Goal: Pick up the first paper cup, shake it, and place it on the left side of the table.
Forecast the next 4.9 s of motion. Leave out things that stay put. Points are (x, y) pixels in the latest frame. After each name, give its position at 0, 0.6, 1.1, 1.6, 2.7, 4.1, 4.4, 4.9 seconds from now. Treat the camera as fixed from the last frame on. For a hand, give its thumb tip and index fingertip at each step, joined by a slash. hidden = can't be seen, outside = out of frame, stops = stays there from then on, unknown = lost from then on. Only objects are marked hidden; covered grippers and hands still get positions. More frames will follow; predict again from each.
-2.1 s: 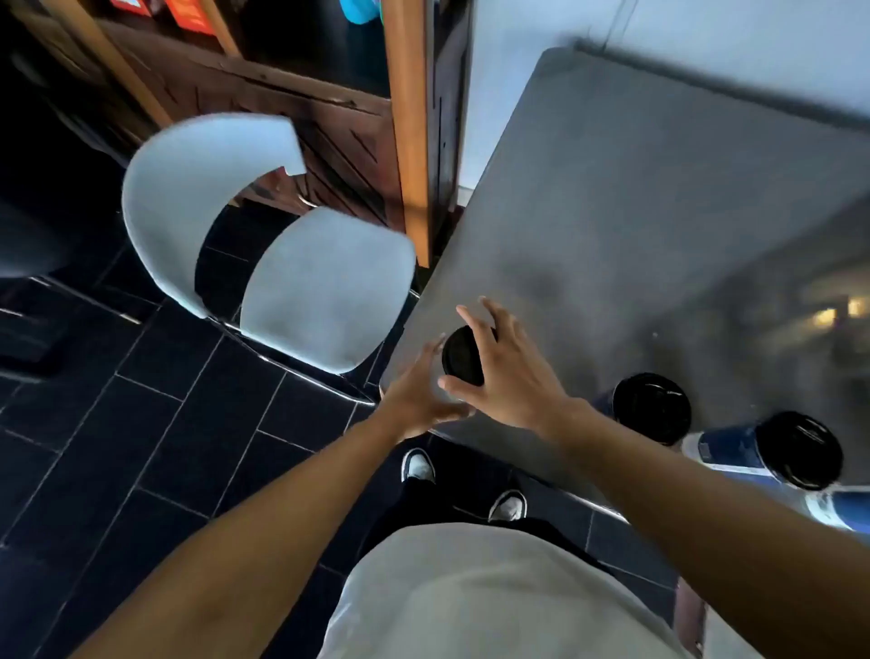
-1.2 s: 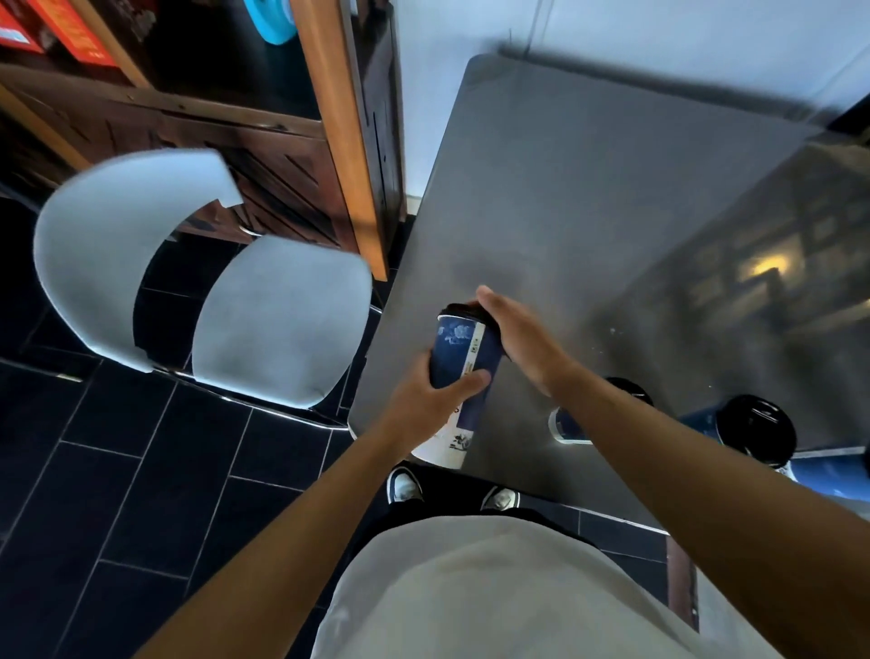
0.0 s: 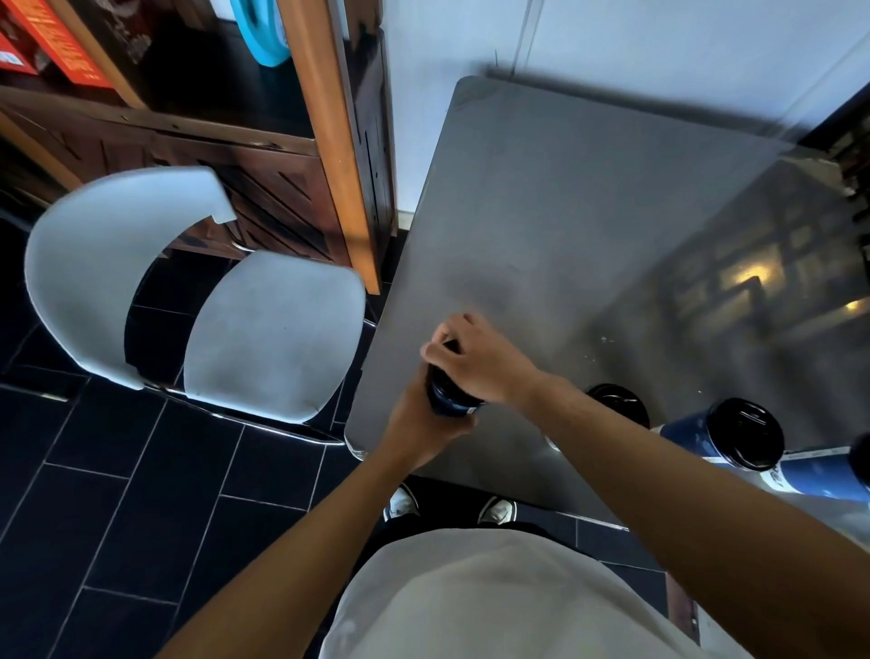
blue paper cup with black lid: (450, 387) (424, 399) (429, 401) (427, 398) (438, 421) (441, 371) (452, 374) (457, 383)
right hand: (423, 351)/(436, 350) (403, 402)/(419, 357) (413, 412)/(409, 376) (403, 401)/(403, 378) (456, 355)/(444, 360) (475, 337)/(463, 362) (479, 337)/(461, 351) (472, 326)/(465, 355)

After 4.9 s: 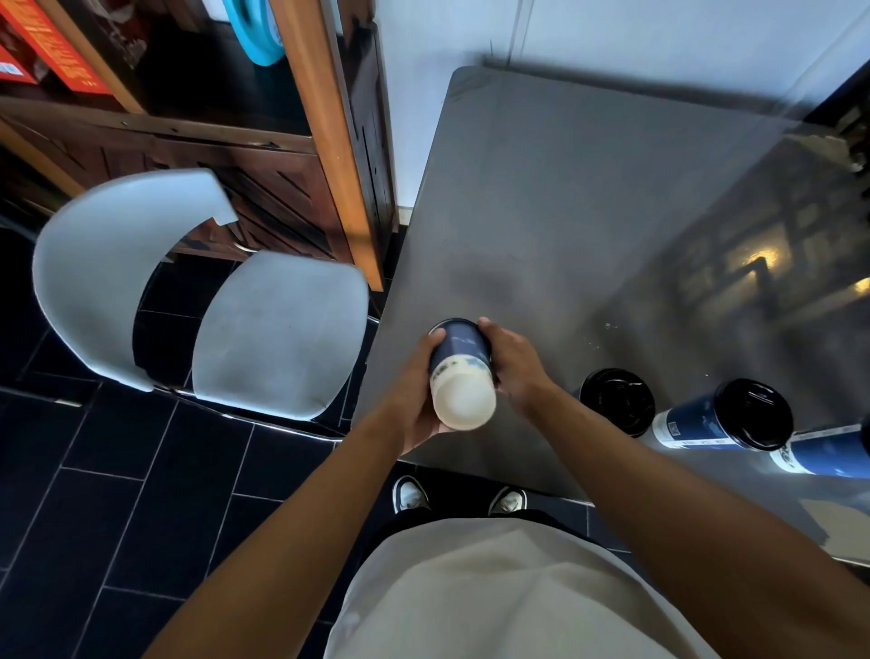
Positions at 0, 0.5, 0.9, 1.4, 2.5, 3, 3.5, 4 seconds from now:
blue paper cup with black lid: (461, 372) (462, 366) (458, 359) (461, 355) (466, 370) (454, 348) stops
left hand: (448, 333)/(476, 366) (442, 338)/(476, 369) (448, 329)/(473, 361) (441, 330)/(481, 378) (457, 330)/(478, 362) (439, 318)/(477, 339) (436, 317)/(468, 351) (440, 327)/(475, 355)
right hand: (474, 315)/(467, 345) (488, 314)/(474, 342) (483, 311)/(479, 343) (484, 307)/(471, 345) (474, 311)/(466, 343) (480, 304)/(457, 329) (470, 294)/(456, 333) (476, 300)/(462, 332)

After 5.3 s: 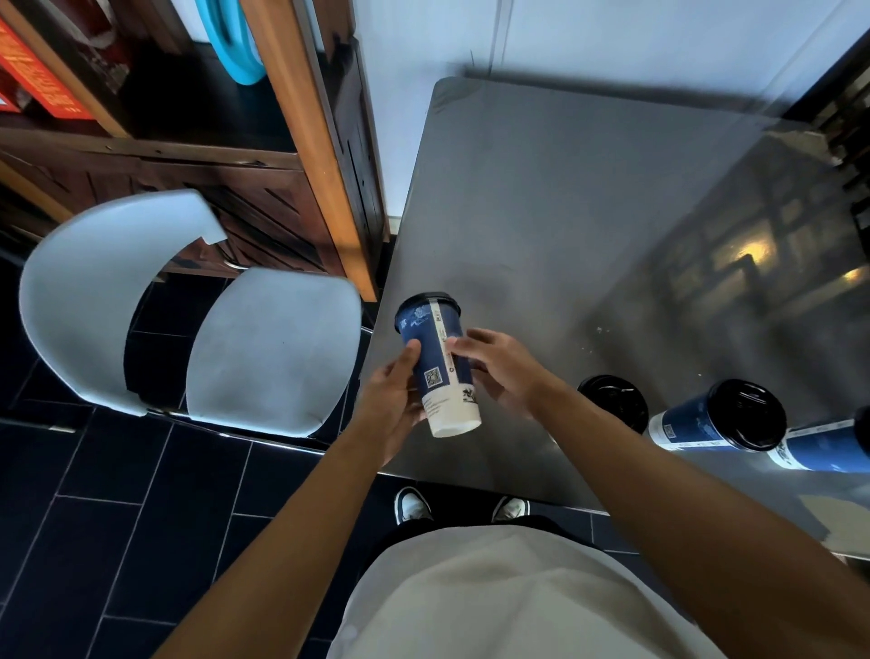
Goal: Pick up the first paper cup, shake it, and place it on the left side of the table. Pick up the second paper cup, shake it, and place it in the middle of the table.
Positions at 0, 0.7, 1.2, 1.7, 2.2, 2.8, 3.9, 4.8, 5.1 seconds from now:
blue paper cup with black lid: (439, 363) (447, 274) (454, 196) (453, 198) stops
blue paper cup with black lid: (609, 405) (609, 405) (609, 405) (609, 405) (609, 405) (609, 405) (590, 450) (596, 430) (594, 428)
left hand: (421, 345)/(429, 357) (446, 306)/(430, 268) (451, 233)/(436, 198) (438, 240)/(431, 202) (418, 261)/(401, 234) (525, 397)/(559, 353) (620, 415)/(581, 398) (619, 453)/(602, 383) (628, 447)/(598, 395)
right hand: (445, 353)/(450, 347) (452, 310)/(465, 271) (448, 234)/(468, 206) (450, 233)/(467, 206) (498, 255)/(516, 226) (619, 345)/(621, 332) (633, 401)/(618, 412) (619, 374)/(602, 362) (609, 384)/(594, 375)

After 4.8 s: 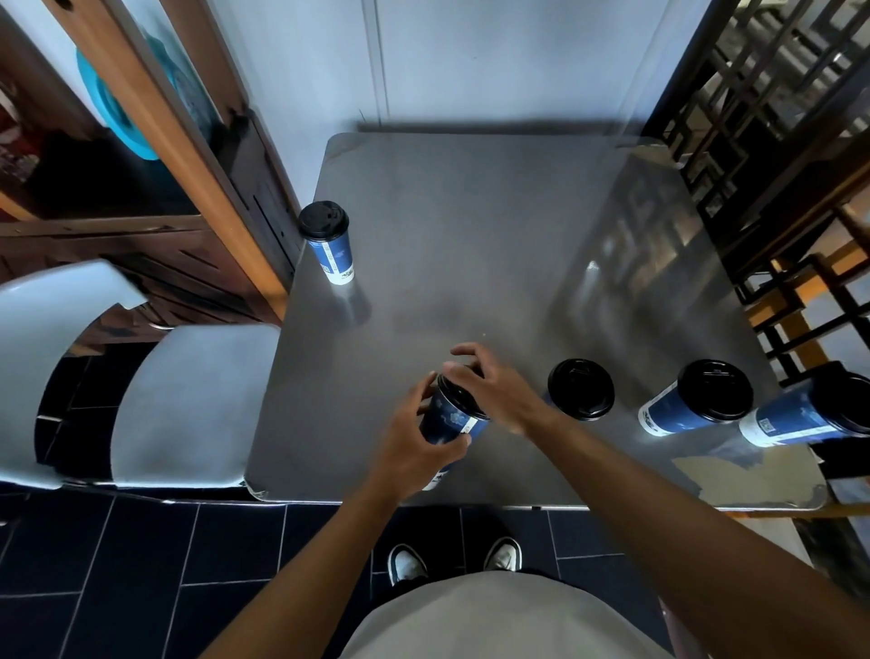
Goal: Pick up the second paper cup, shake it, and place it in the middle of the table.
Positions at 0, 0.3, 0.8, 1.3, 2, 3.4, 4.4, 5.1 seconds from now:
blue paper cup with black lid: (449, 421) (446, 420) (447, 435) (447, 446) (452, 416) (459, 407) (456, 395) (451, 388)
left hand: (465, 438)/(445, 378) (466, 430)/(446, 390) (486, 446)/(450, 409) (485, 453)/(456, 413) (434, 370)/(446, 375) (450, 369)/(471, 391) (443, 364)/(469, 385) (431, 358)/(461, 377)
right hand: (444, 365)/(444, 359) (440, 377)/(433, 371) (458, 372)/(443, 381) (454, 381)/(440, 388) (459, 357)/(452, 352) (475, 360)/(454, 381) (477, 348)/(457, 361) (477, 351)/(456, 361)

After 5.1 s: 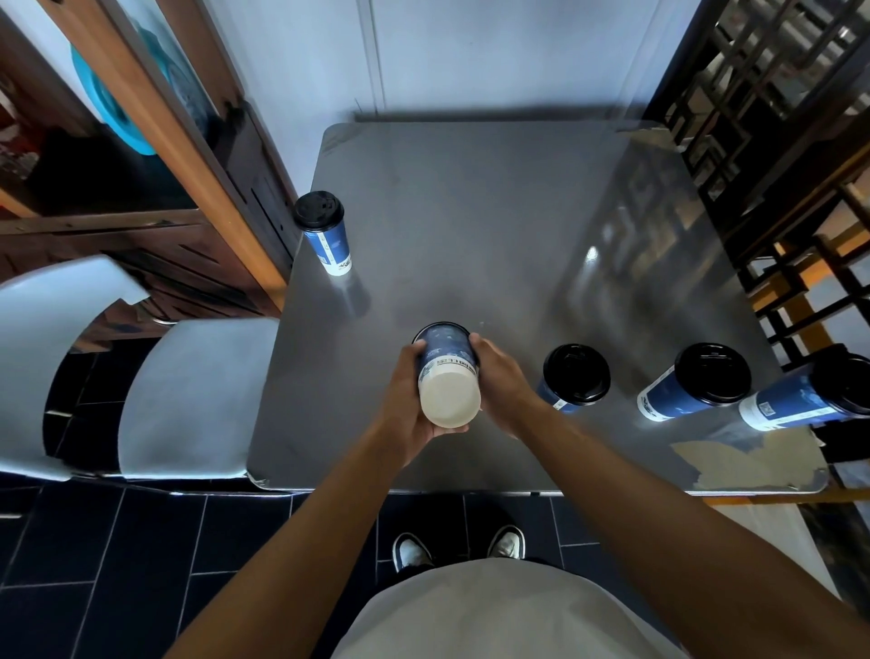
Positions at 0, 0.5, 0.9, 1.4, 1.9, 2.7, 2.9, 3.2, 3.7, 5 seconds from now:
blue paper cup with black lid: (447, 375) (445, 385) (442, 372) (444, 385) (447, 378) (446, 372) (446, 372) (442, 382) (441, 378) (430, 319)
left hand: (425, 345)/(456, 364) (434, 343)/(448, 367) (425, 343)/(449, 371) (436, 351)/(460, 373) (425, 352)/(461, 383) (426, 344)/(455, 376) (421, 343)/(457, 388) (429, 351)/(456, 379) (420, 353)/(454, 389) (416, 347)/(406, 313)
right hand: (472, 338)/(451, 348) (465, 333)/(449, 343) (469, 331)/(453, 341) (460, 335)/(445, 353) (469, 338)/(452, 351) (470, 340)/(454, 353) (469, 337)/(454, 354) (467, 339)/(454, 358) (468, 340)/(455, 354) (427, 352)/(442, 301)

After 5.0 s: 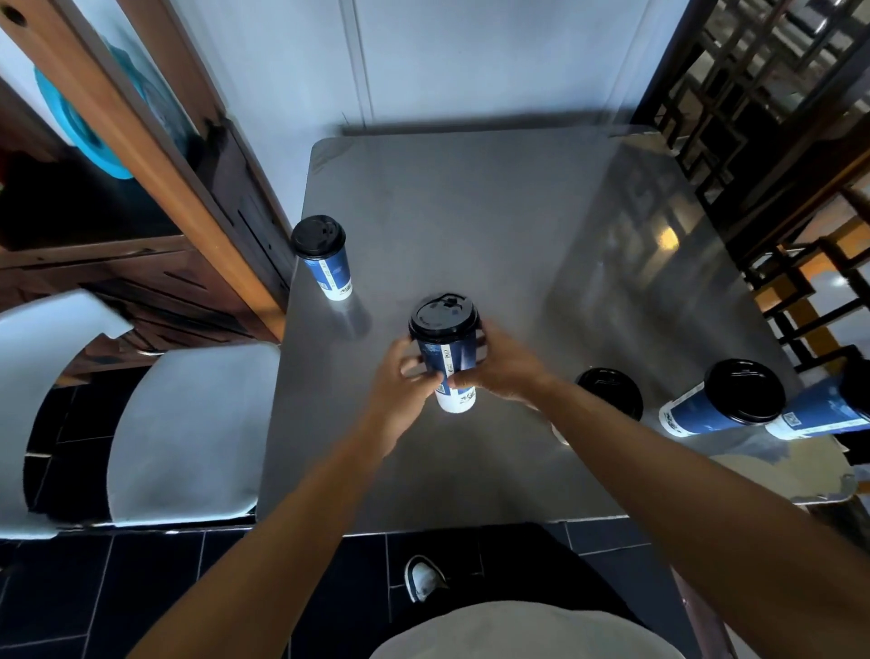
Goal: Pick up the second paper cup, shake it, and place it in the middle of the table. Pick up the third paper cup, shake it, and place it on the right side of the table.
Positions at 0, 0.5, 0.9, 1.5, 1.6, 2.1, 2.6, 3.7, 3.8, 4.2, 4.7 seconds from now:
blue paper cup with black lid: (449, 351) (449, 250) (441, 249) stops
blue paper cup with black lid: (602, 401) (602, 401) (602, 401) (602, 401) (602, 401) (602, 401) (602, 401) (598, 414) (604, 412) (601, 422) (598, 445)
left hand: (435, 381)/(422, 345) (449, 288)/(438, 248) (442, 277)/(430, 248) (437, 284)/(402, 253) (432, 294)/(395, 268) (470, 372)/(459, 346) (561, 448)/(593, 375) (595, 374)/(594, 380) (597, 375)/(592, 383) (612, 383)/(632, 400) (638, 440)/(597, 406)
right hand: (449, 387)/(458, 329) (449, 283)/(454, 243) (443, 279)/(445, 244) (449, 284)/(465, 236) (459, 284)/(480, 236) (546, 302)/(558, 281) (636, 387)/(623, 367) (625, 360)/(613, 378) (627, 359)/(615, 381) (629, 369)/(605, 397) (638, 351)/(615, 396)

